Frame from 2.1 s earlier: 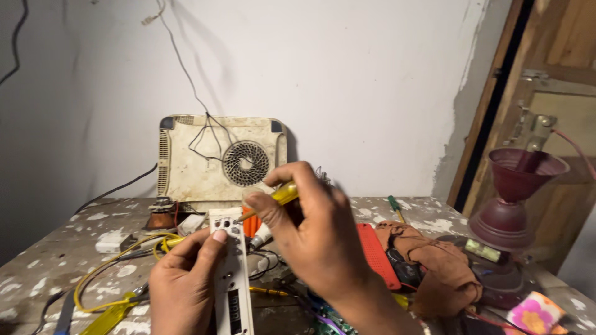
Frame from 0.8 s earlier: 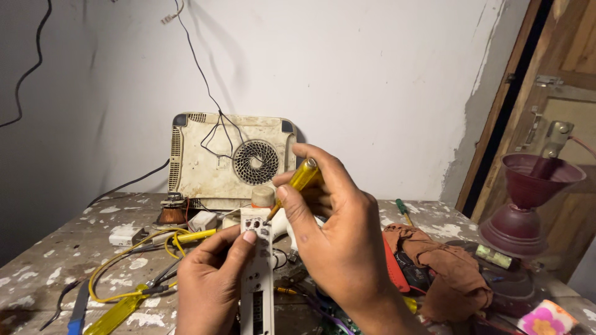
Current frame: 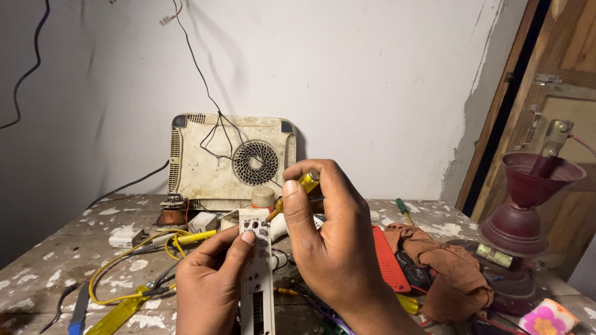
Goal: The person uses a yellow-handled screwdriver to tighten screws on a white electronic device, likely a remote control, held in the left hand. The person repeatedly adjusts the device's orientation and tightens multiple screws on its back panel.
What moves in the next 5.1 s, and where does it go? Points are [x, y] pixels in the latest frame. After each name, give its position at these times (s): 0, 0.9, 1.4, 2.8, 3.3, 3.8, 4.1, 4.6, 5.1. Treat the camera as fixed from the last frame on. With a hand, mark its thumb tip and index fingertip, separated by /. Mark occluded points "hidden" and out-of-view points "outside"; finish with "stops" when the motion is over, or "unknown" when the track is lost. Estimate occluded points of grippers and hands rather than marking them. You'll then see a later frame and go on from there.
white plastic device panel: [256, 277] [253, 278] [247, 277] [243, 276] [248, 276] [251, 278] [251, 277] [249, 276] [246, 275]
small yellow tester screwdriver: [296, 191] [290, 200] [289, 192] [284, 194] [285, 191] [290, 194] [286, 197] [280, 198] [278, 196]
left hand: [248, 238]/[251, 230] [243, 236]/[249, 229] [235, 234]/[241, 230] [231, 233]/[237, 229] [237, 235]/[241, 230] [242, 236]/[246, 229] [241, 237]/[245, 229] [239, 234]/[244, 229] [234, 233]/[240, 228]
right hand: [290, 186]/[289, 179] [290, 178]/[296, 188] [291, 188]/[292, 145] [293, 185]/[286, 152] [293, 182]/[296, 149] [310, 182]/[304, 149] [306, 187]/[298, 154] [288, 196]/[275, 162] [290, 187]/[278, 154]

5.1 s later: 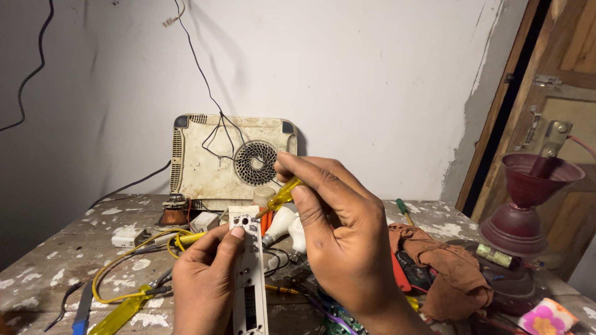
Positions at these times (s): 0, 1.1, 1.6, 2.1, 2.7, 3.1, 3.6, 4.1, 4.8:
small yellow tester screwdriver: [281, 196] [283, 197] [282, 197] [282, 200] [277, 200] [270, 207] [274, 209] [280, 203] [278, 202]
right hand: [293, 188]/[281, 155] [290, 189]/[286, 164] [296, 195]/[290, 160] [283, 198]/[285, 158] [289, 197]/[287, 163] [277, 202]/[278, 165] [280, 199]/[283, 165] [280, 198]/[286, 157] [293, 192]/[286, 163]

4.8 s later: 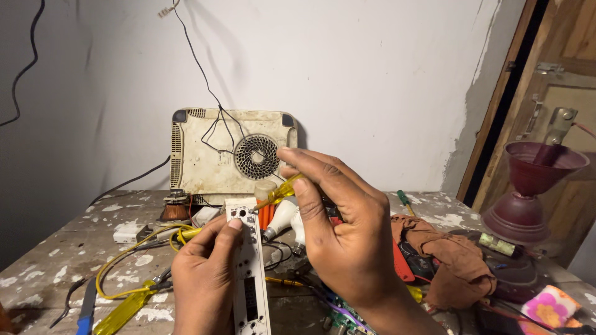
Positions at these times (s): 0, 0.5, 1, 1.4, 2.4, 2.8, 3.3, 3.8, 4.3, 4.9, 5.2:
white plastic device panel: [247, 267] [257, 269] [263, 271] [261, 275] [260, 274] [258, 272] [248, 273] [248, 272] [258, 275] [252, 278] [254, 282]
small yellow tester screwdriver: [280, 193] [328, 180] [304, 213] [299, 212] [294, 195] [294, 194] [286, 197] [279, 195] [291, 192] [282, 191] [258, 191]
left hand: [234, 225]/[239, 216] [244, 225]/[250, 218] [258, 229]/[261, 220] [262, 233]/[262, 220] [256, 229]/[253, 222] [254, 228]/[253, 221] [241, 227]/[240, 223] [240, 225]/[239, 219] [258, 228]/[258, 220] [253, 226]/[256, 218] [256, 229]/[260, 222]
right hand: [295, 182]/[287, 153] [310, 174]/[305, 158] [272, 216]/[275, 210] [270, 212]/[271, 211] [299, 192]/[293, 186] [297, 191]/[293, 184] [273, 208]/[279, 179] [283, 200]/[288, 138] [284, 193]/[294, 145] [294, 186]/[288, 134] [264, 200]/[265, 181]

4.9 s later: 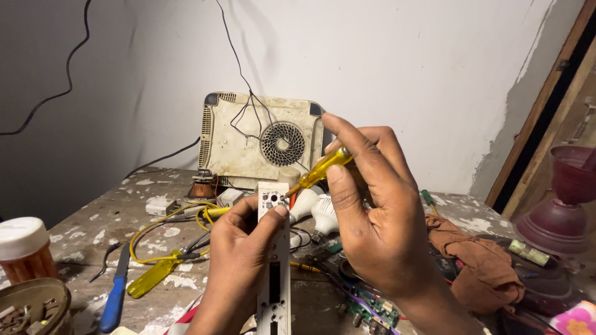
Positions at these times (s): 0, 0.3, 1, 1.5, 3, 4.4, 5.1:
small yellow tester screwdriver: [317, 173] [292, 172] hidden hidden hidden hidden hidden
slim orange precision screwdriver: [304, 267] [304, 267] [304, 267] [304, 267] [286, 264] [329, 194] [339, 216]
left hand: [280, 208]/[283, 201] [283, 212]/[287, 205] [284, 204]/[287, 199] [292, 207]/[294, 201] [272, 195]/[274, 193] [278, 207]/[278, 203] [286, 213]/[283, 205]
right hand: [330, 169]/[328, 117] [298, 181]/[300, 163] [297, 224]/[292, 210] [310, 241]/[310, 219] [296, 285]/[284, 261] [337, 199]/[341, 182] [343, 225]/[356, 207]

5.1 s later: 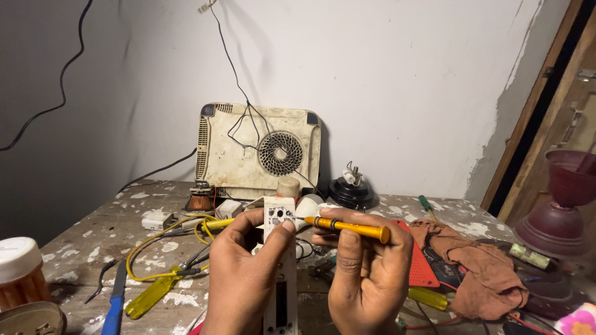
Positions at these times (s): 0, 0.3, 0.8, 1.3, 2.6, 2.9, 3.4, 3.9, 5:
white plastic device panel: [283, 273] [283, 272] [285, 273] [292, 275] [281, 270] [280, 271] [301, 279] [288, 277] [290, 282]
slim orange precision screwdriver: [343, 226] [343, 226] [343, 221] [351, 213] [334, 210] [318, 225] [327, 230] [357, 252] [313, 331]
left hand: [289, 224]/[284, 216] [287, 224]/[284, 215] [290, 227]/[285, 218] [297, 229]/[291, 220] [283, 222]/[279, 214] [283, 223]/[279, 218] [306, 230]/[297, 221] [287, 219]/[283, 214] [297, 232]/[291, 221]
right hand: [348, 235]/[360, 217] [346, 235]/[358, 217] [343, 229]/[367, 205] [365, 208]/[375, 169] [357, 214]/[358, 177] [336, 216]/[340, 180] [327, 221]/[338, 230] [338, 242]/[345, 240] [427, 298]/[434, 276]

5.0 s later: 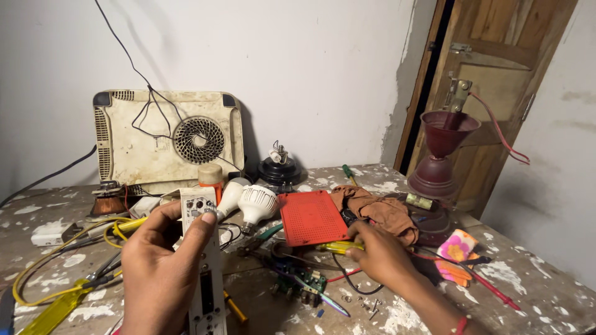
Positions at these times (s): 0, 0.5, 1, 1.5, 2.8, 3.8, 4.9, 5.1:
white plastic device panel: [207, 268] [205, 266] [206, 263] [171, 260] [164, 256] [168, 254] [209, 255] [210, 254]
large yellow-handled screwdriver: [341, 248] [343, 237] [349, 223] [245, 168] [228, 153] [223, 157] [266, 197] [256, 193]
left hand: [208, 217]/[202, 207] [206, 216]/[202, 206] [207, 215]/[203, 206] [162, 209]/[158, 206] [154, 205]/[151, 202] [159, 206]/[155, 203] [208, 208]/[198, 200] [207, 208]/[198, 201]
right hand: [348, 254]/[352, 234] [368, 223]/[368, 225] [391, 201]/[375, 209] [311, 136]/[302, 141] [276, 130]/[297, 111] [264, 141]/[291, 111] [278, 215]/[289, 158] [282, 207]/[280, 157]

